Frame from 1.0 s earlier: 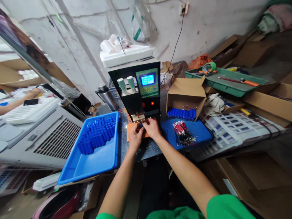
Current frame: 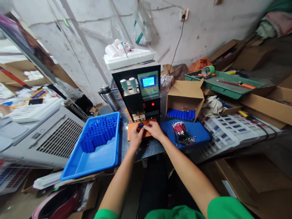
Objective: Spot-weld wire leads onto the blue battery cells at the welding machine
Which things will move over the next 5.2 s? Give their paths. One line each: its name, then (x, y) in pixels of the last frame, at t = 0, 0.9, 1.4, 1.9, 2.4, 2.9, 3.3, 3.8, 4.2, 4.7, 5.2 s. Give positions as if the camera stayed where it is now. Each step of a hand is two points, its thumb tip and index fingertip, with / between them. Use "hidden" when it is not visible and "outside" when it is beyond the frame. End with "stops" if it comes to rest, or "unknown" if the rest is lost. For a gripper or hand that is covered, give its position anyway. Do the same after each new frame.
thin red and black wire lead: (144, 126) (143, 131) (143, 131) (151, 127) (146, 125) (145, 123) hidden hidden hidden hidden hidden
left hand: (145, 127)/(144, 125) (145, 133)/(145, 135) (143, 132)/(143, 132) (145, 131)/(144, 127) (143, 127)/(143, 125) (144, 126)/(145, 124) stops
right hand: (144, 125)/(147, 128) (145, 127)/(147, 129) (144, 130)/(146, 131) (149, 124)/(151, 127) (147, 123)/(149, 125) (146, 121)/(148, 123) (144, 120)/(145, 123) stops

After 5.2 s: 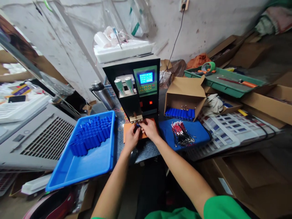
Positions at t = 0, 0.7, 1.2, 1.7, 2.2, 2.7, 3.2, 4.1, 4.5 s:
blue battery cell: (137, 126) (141, 124) (190, 109) (189, 108) (187, 109) hidden hidden hidden hidden
thin red and black wire lead: hidden hidden hidden hidden hidden hidden (164, 139) (161, 144) (158, 147)
left hand: (140, 128)/(141, 123) (143, 129)/(142, 124) (143, 127)/(142, 125) (143, 128)/(143, 126) (143, 128)/(143, 126) (144, 128)/(144, 126) (144, 128)/(144, 126) (157, 146)/(161, 141) (155, 149)/(158, 148)
right hand: (139, 122)/(140, 124) (140, 125)/(142, 128) (187, 113)/(187, 107) (186, 113)/(184, 108) (185, 112)/(184, 108) (177, 121)/(176, 121) (167, 137)/(167, 137) (161, 145)/(167, 147) (158, 147)/(163, 149)

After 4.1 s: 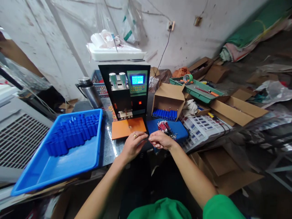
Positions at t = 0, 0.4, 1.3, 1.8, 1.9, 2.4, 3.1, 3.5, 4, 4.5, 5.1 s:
blue battery cell: hidden hidden hidden hidden (77, 143) (86, 138) (128, 124) stops
thin red and black wire lead: (148, 139) (145, 142) (130, 149) (138, 148) (138, 149) (139, 141) (139, 126) (131, 122) hidden hidden hidden
left hand: (145, 140)/(148, 136) (142, 143)/(145, 142) (131, 153)/(131, 153) (89, 143)/(87, 138) (83, 145)/(80, 137) (95, 138)/(90, 133) (133, 125)/(130, 124) (132, 126)/(131, 122) stops
right hand: (148, 139)/(153, 142) (146, 141)/(149, 144) (131, 149)/(132, 150) (136, 144)/(138, 147) (137, 145)/(139, 148) (140, 139)/(141, 141) (140, 124)/(141, 126) (132, 120)/(132, 122) stops

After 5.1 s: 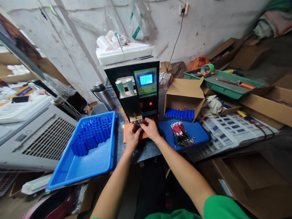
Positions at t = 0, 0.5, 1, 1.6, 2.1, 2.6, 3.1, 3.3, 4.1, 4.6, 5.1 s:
thin red and black wire lead: hidden (142, 126) (144, 129) (140, 133) (141, 132) (147, 130) (143, 127) (143, 127) (145, 125) (144, 125) hidden
left hand: (142, 127)/(141, 122) (142, 128)/(141, 125) (137, 135)/(136, 133) (140, 134)/(140, 136) (140, 131)/(139, 128) (142, 131)/(141, 128) stops
right hand: (141, 123)/(141, 124) (142, 126)/(145, 129) (144, 126)/(146, 129) (141, 132)/(142, 130) (142, 131)/(143, 131) (146, 128)/(147, 129) (144, 125)/(147, 127) (144, 124)/(147, 127) (145, 123)/(147, 125) (144, 121)/(145, 124) (139, 122)/(141, 125)

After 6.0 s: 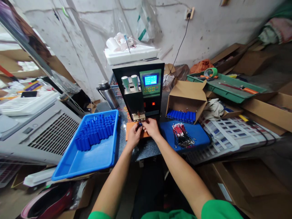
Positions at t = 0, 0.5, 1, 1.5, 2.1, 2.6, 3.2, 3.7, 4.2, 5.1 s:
blue battery cell: (140, 125) (140, 124) (142, 126) (152, 129) (188, 112) (187, 111) hidden hidden hidden hidden
left hand: (143, 126)/(143, 121) (142, 126)/(143, 121) (143, 127)/(143, 123) (150, 131)/(152, 127) (151, 129)/(152, 127) (151, 130)/(152, 127) (152, 130)/(153, 127) (153, 130)/(153, 128) stops
right hand: (141, 121)/(143, 123) (141, 121)/(142, 123) (145, 127)/(146, 128) (151, 130)/(150, 133) (186, 114)/(186, 109) (184, 114)/(184, 110) (184, 119)/(181, 121) (173, 120)/(173, 118) (173, 121)/(174, 118) (170, 118)/(170, 119)

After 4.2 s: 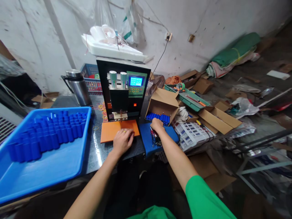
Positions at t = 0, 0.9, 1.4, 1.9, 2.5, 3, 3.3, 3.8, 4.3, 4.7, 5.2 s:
blue battery cell: hidden hidden hidden hidden hidden (19, 159) (30, 155) (120, 128) stops
thin red and black wire lead: hidden (150, 124) (152, 123) (139, 135) (130, 139) (129, 137) (129, 135) (130, 132) (127, 125) (124, 125) (123, 125)
left hand: (133, 134)/(134, 131) (132, 135)/(133, 133) (133, 135)/(133, 133) (136, 138)/(136, 139) (112, 146)/(114, 146) (41, 159)/(39, 153) (50, 151)/(40, 148) (124, 130)/(122, 127) (125, 130)/(123, 127) (124, 129)/(123, 125) (124, 129)/(123, 125)
right hand: (152, 125)/(153, 122) (150, 122)/(149, 124) (153, 117)/(153, 120) (140, 128)/(140, 130) (128, 140)/(129, 142) (128, 136)/(130, 138) (130, 133)/(130, 136) (130, 130)/(130, 133) (129, 125)/(128, 128) (124, 123)/(123, 126) (122, 124)/(122, 126)

